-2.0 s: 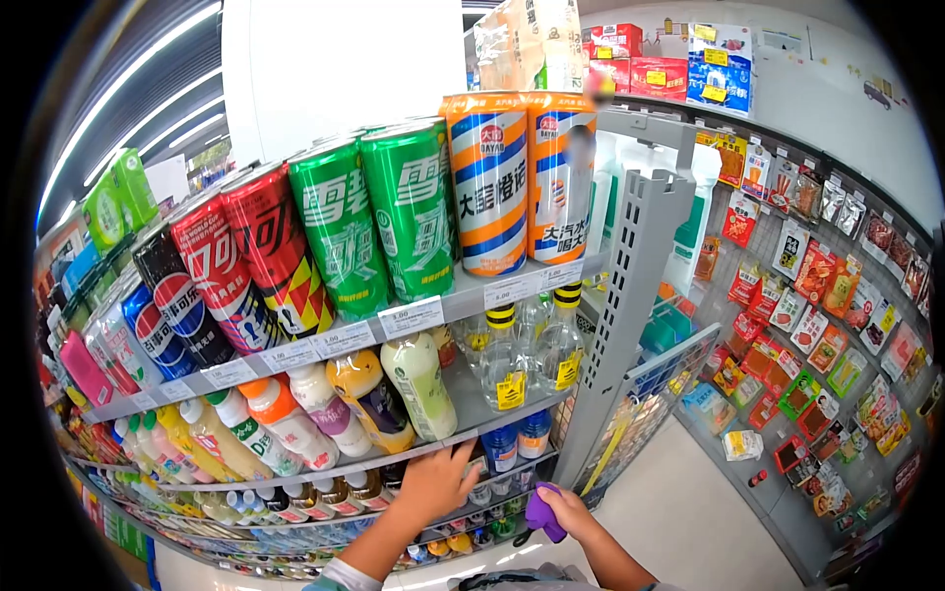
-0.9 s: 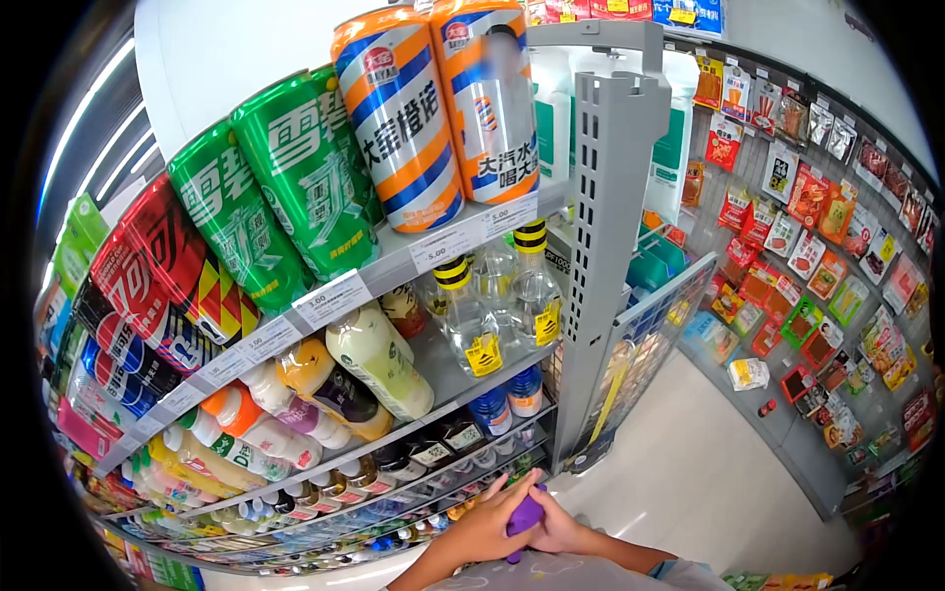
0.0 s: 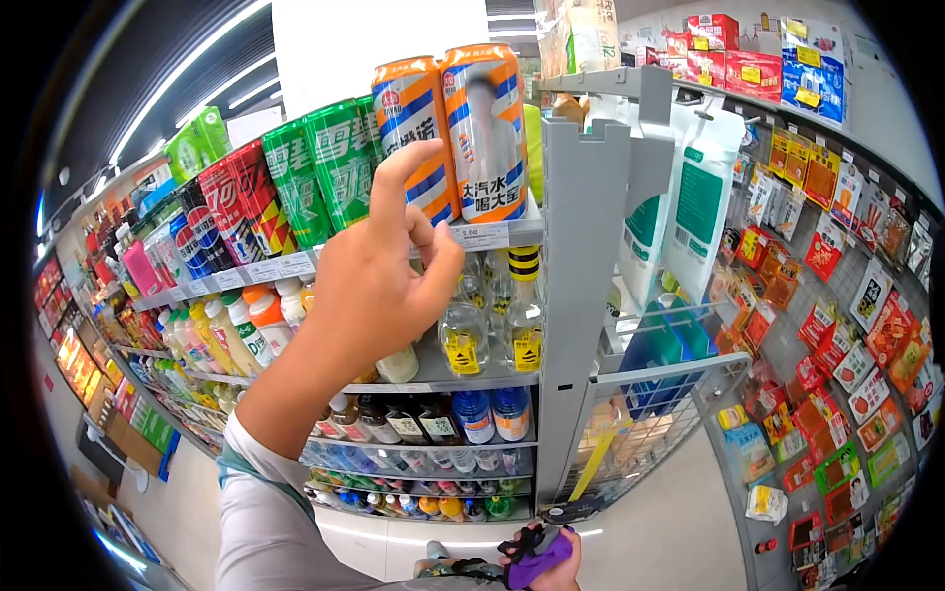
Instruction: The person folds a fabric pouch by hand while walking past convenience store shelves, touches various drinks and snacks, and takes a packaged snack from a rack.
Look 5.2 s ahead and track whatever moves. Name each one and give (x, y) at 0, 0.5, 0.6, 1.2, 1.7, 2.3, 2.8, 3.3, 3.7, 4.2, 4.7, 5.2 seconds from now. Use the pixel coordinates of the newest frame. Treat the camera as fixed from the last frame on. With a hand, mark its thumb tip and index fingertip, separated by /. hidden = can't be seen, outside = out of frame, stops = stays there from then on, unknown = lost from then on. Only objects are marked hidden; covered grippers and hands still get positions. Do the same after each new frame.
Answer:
purple and gray fabric pouch: (540, 557) (533, 553) (529, 550) (522, 545) (532, 547) (539, 546) (579, 340) (596, 152) (591, 148) (585, 259) (576, 283) (572, 312)
left hand: (439, 237)/(430, 153) (438, 233)/(450, 175) (441, 233)/(453, 161) (438, 255)/(473, 176) (480, 256)/(487, 187) (479, 449)/(489, 411) (499, 354)/(522, 297) (582, 234)/(546, 116) (606, 265)/(571, 147) (588, 369)/(578, 286) (553, 409)/(520, 322) (550, 411)/(520, 319)
right hand: (565, 530)/(536, 529) (560, 528)/(535, 526) (556, 528)/(532, 527) (549, 524)/(526, 530) (558, 527)/(533, 523) (564, 516)/(536, 516) (601, 311)/(685, 289) (558, 195)/(602, 157) (546, 243)/(580, 191) (542, 293)/(573, 247) (532, 290)/(589, 248) (529, 317)/(587, 283)

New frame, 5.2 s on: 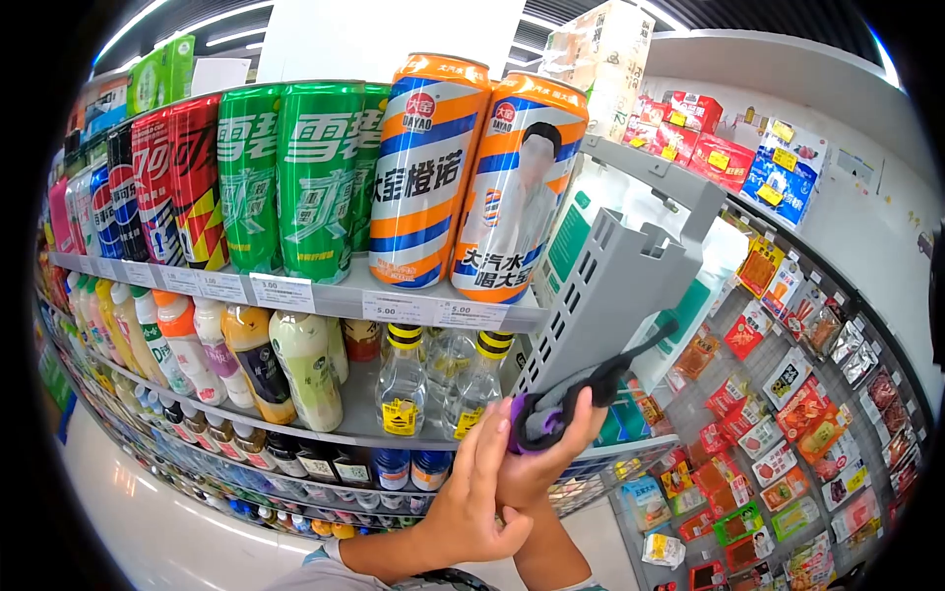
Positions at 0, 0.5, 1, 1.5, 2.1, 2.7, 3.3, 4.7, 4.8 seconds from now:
purple and gray fabric pouch: (555, 412) (551, 416) (557, 410) (566, 397) (560, 395) (457, 555) (548, 551) hidden hidden
left hand: (512, 502)/(501, 416) (528, 507)/(502, 426) (538, 507)/(514, 430) (545, 520)/(542, 441) (497, 546)/(494, 477) (453, 560)/(472, 542) (526, 572)/(530, 526) unknown
right hand: (501, 405)/(583, 389) (493, 413)/(570, 398) (500, 409)/(588, 388) (512, 406)/(598, 373) (506, 411)/(583, 371) (454, 580)/(481, 568) (542, 567)/(580, 546) unknown

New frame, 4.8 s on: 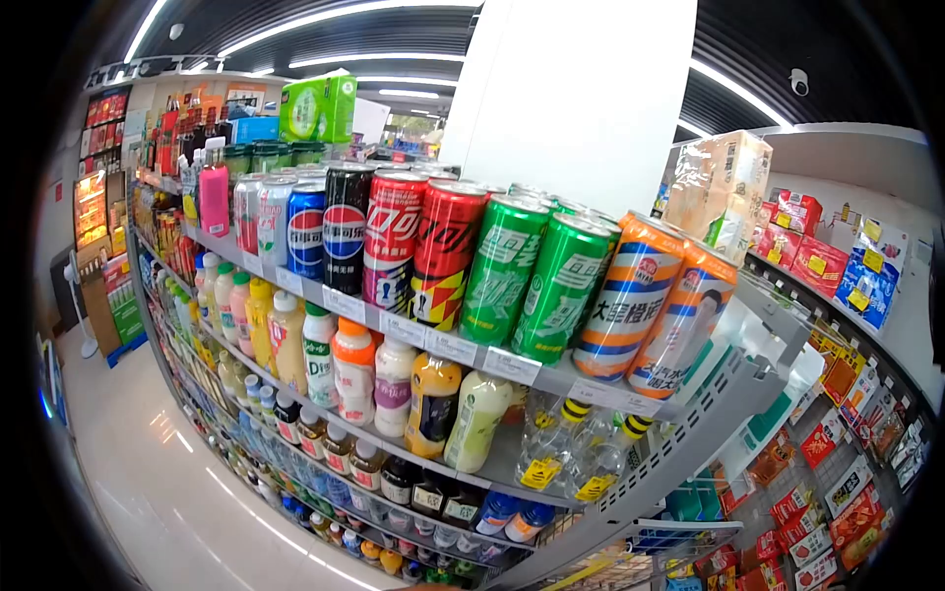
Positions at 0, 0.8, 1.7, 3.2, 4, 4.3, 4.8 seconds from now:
purple and gray fabric pouch: hidden hidden (263, 503) (238, 514) (234, 489) (224, 488) (230, 480)

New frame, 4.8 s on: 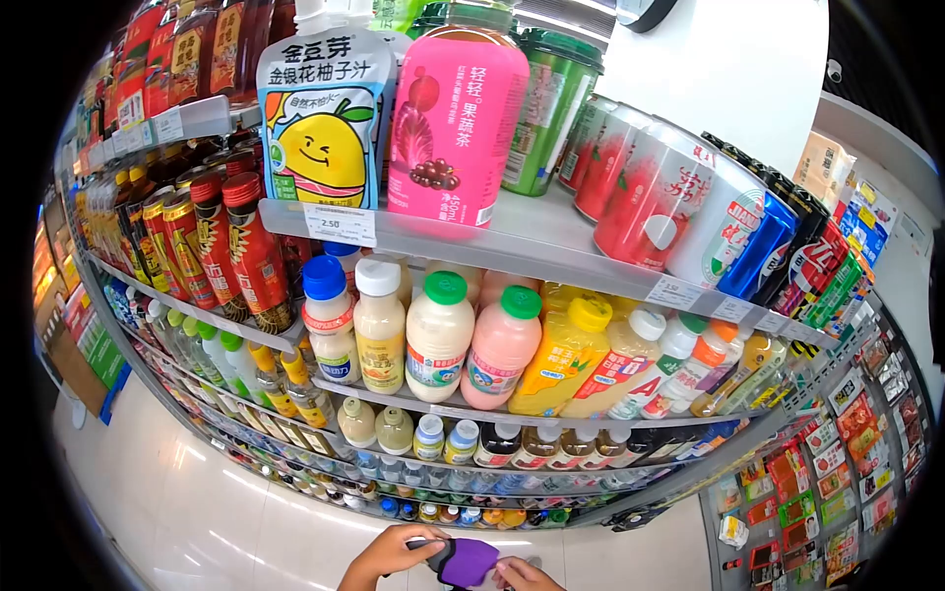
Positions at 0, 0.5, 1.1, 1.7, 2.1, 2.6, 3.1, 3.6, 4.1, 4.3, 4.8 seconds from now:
purple and gray fabric pouch: (465, 561) (449, 569) outside outside outside outside outside outside (773, 568) (783, 551) (793, 539)
left hand: (441, 545)/(441, 544) (472, 541)/(471, 547) (531, 579)/(525, 582) (532, 584)/(528, 586) (540, 586)/(532, 590) (571, 586)/outside outside outside (784, 563)/(783, 561) (793, 549)/(792, 548) (801, 541)/(799, 542)
right hand: (500, 567)/(493, 565) (519, 551)/(499, 562) (548, 546)/(522, 555) (549, 551)/(523, 562) (559, 554)/(531, 564) (599, 554)/(573, 564) (718, 577)/(699, 581) outside (802, 566)/(800, 559) (812, 547)/(808, 543) (816, 537)/(814, 534)

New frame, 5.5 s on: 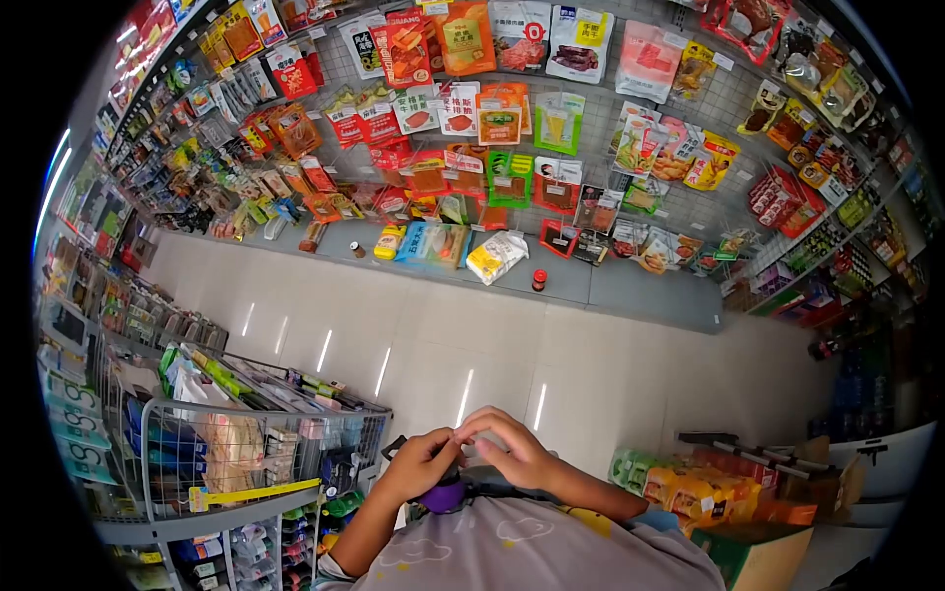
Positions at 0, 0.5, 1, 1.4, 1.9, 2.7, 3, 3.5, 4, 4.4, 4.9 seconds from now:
purple and gray fabric pouch: (443, 492) (497, 380) (442, 277) (433, 234) (526, 148) (502, 129) (502, 122) (506, 136) (506, 134) (502, 122) (507, 140)
left hand: (458, 444)/(465, 445) (521, 328)/(529, 337) (469, 238)/(479, 247) (443, 192)/(452, 202) (524, 134)/(520, 127) (485, 110)/(484, 124) (470, 96)/(489, 106) (500, 115)/(496, 105) (497, 122)/(496, 115) (478, 108)/(478, 103) (475, 131)/(477, 131)
right hand: (476, 442)/(464, 438) (565, 364)/(566, 391) (488, 255)/(482, 282) (481, 210)/(454, 239) (523, 157)/(523, 157) (514, 141)/(517, 125) (515, 133)/(513, 128) (518, 143)/(511, 148) (516, 127)/(504, 137) (520, 111)/(505, 120) (525, 140)/(518, 144)

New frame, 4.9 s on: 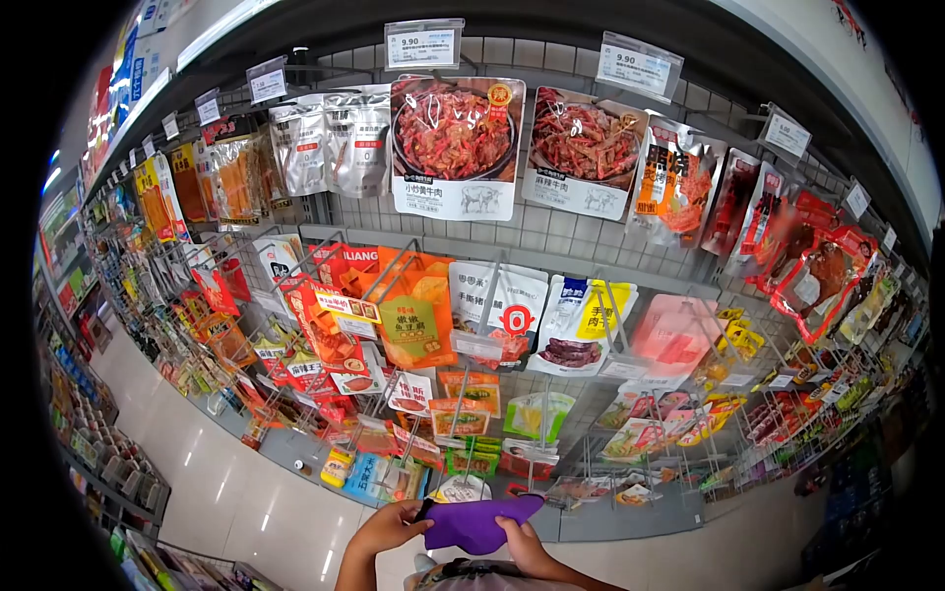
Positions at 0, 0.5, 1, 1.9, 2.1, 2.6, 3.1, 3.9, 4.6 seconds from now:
purple and gray fabric pouch: (474, 525) (481, 530) (484, 529) (465, 532) (443, 529) (352, 495) (320, 511) (354, 573) outside
left hand: (430, 523)/(432, 514) (442, 537)/(434, 535) (449, 541)/(444, 528) (427, 512)/(428, 493) (411, 505)/(407, 485) (351, 515)/(358, 495) (280, 509)/(282, 486) (316, 575)/(338, 572) outside
right hand: (498, 517)/(488, 514) (491, 525)/(482, 521) (493, 527)/(483, 526) (481, 528)/(477, 520) (469, 532)/(464, 531) (381, 557)/(378, 507) (358, 536)/(355, 526) (370, 553)/(363, 552) outside

